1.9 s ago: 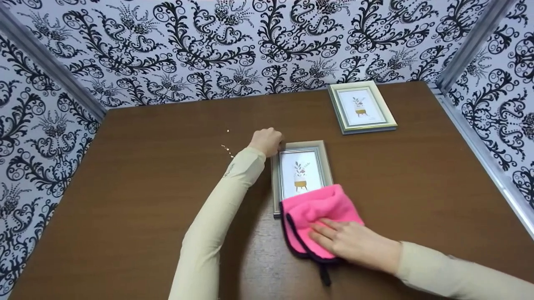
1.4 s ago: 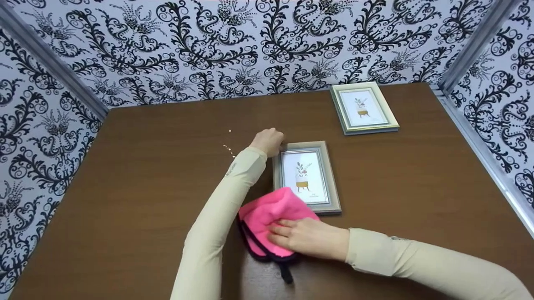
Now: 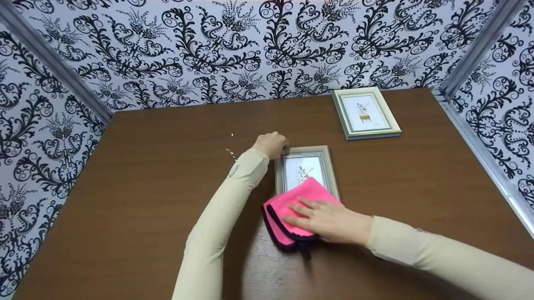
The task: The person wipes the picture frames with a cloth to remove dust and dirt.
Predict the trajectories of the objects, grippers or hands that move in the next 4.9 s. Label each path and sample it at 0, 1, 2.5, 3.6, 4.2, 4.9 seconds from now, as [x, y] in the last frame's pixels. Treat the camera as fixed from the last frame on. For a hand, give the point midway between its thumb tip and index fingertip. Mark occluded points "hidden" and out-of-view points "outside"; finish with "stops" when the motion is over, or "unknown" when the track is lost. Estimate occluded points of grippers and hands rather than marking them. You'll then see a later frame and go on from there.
pink cloth with black trim: [298, 212] [295, 204] [290, 173] [286, 185] [284, 209] [272, 200]
right hand: [302, 223] [297, 219] [287, 194] [277, 213] [280, 238] [285, 213]

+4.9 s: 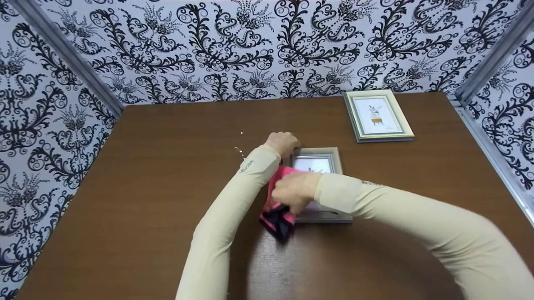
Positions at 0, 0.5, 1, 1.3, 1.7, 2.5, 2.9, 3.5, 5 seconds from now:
pink cloth with black trim: [279, 200] [279, 202] [279, 202] [279, 202] [285, 217] [317, 145] [272, 161] [291, 167] [337, 153]
gray-beige picture frame: [318, 184] [317, 184] [316, 181] [317, 185] [316, 180] [315, 184] [315, 185] [324, 202] [321, 199]
left hand: [295, 155] [295, 154] [294, 154] [294, 154] [294, 154] [290, 218] [302, 222] [293, 222] [288, 196]

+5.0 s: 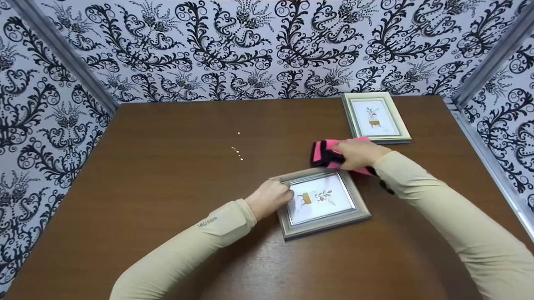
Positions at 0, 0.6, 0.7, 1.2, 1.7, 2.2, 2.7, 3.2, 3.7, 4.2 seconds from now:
pink cloth with black trim: [335, 155] [278, 164] [285, 161] [324, 154] [344, 156] [308, 167] [338, 150] [371, 131] [378, 136] hidden
gray-beige picture frame: [319, 201] [317, 201] [320, 200] [319, 199] [318, 198] [318, 197] [320, 194] [302, 161] [303, 125] hidden
left hand: [286, 198] [285, 198] [285, 197] [284, 198] [283, 198] [285, 198] [284, 199] [290, 188] [301, 149] unknown
right hand: [337, 167] [284, 177] [291, 175] [323, 173] [339, 172] [310, 184] [343, 163] [378, 131] [390, 136] unknown

